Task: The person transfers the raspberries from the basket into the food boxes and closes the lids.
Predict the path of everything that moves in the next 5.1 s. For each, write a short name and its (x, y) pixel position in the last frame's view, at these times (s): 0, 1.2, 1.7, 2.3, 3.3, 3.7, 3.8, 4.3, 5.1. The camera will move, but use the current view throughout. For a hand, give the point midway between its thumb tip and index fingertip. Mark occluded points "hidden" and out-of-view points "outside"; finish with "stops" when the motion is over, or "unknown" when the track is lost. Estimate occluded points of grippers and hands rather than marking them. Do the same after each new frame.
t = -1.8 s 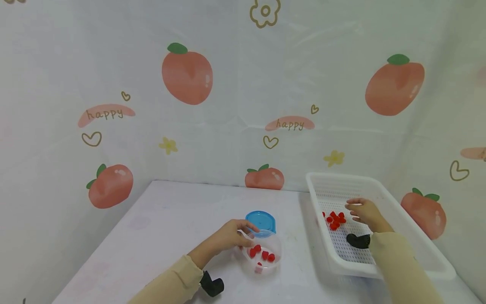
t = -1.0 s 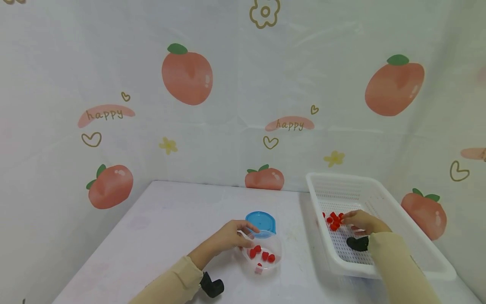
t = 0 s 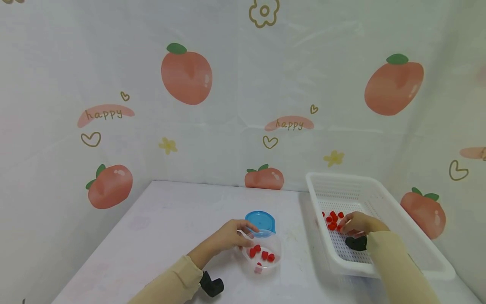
red raspberry: (339, 228) (340, 195) (340, 183) (325, 177) (283, 208) (274, 224) (273, 227) (270, 233) (267, 239)
right hand: (341, 231) (340, 196) (341, 185) (326, 179) (280, 210) (272, 227) (270, 229) (267, 235) (264, 242)

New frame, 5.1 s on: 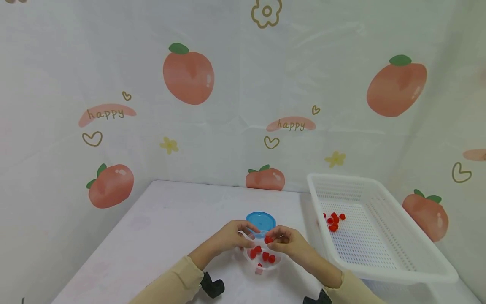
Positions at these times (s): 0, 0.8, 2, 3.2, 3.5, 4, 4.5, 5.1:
red raspberry: (268, 240) (254, 260) stops
right hand: (265, 243) (265, 243) (274, 223) (332, 185) (338, 192) (336, 211) (335, 228) (338, 235)

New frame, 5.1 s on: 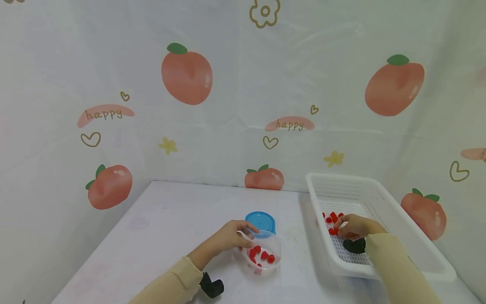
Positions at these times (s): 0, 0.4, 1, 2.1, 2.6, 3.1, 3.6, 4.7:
red raspberry: (335, 231) (337, 231) (334, 214) (327, 180) (301, 186) (274, 215) (270, 233) (267, 240)
right hand: (337, 234) (338, 233) (335, 218) (327, 181) (300, 189) (274, 218) (268, 235) (266, 243)

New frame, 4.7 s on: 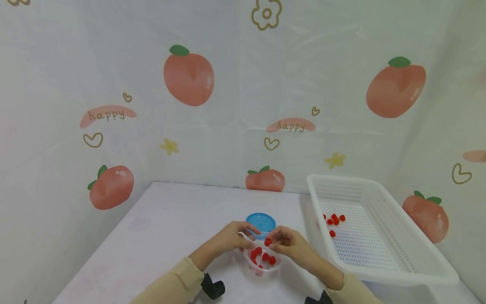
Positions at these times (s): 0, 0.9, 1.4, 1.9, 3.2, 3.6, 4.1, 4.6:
right hand: (267, 245) (266, 246) (267, 245) (267, 244) (302, 188) (328, 176) (334, 201) (333, 221)

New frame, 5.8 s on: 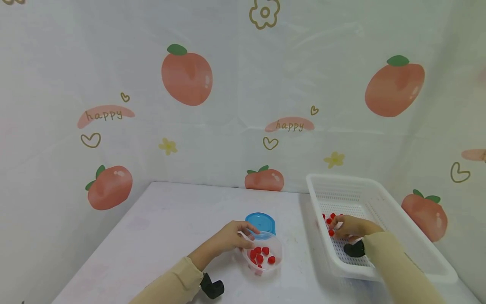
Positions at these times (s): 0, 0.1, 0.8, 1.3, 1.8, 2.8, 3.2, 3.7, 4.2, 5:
red raspberry: (331, 232) (331, 232) (332, 229) (332, 217) (329, 208) (315, 190) (297, 196) (285, 206) (276, 220) (268, 238)
right hand: (333, 237) (332, 237) (334, 234) (333, 222) (328, 212) (314, 193) (297, 199) (283, 208) (274, 223) (266, 241)

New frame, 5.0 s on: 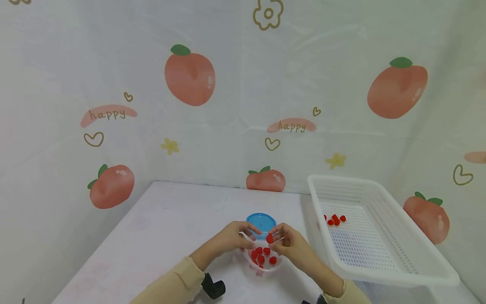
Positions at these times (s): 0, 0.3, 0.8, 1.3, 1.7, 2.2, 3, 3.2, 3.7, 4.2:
red raspberry: (270, 239) (269, 241) (268, 244) (267, 245) (267, 246) (259, 255) stops
right hand: (268, 241) (267, 243) (266, 247) (265, 249) (265, 250) (265, 250) (268, 243) (270, 236) (300, 195) (329, 175)

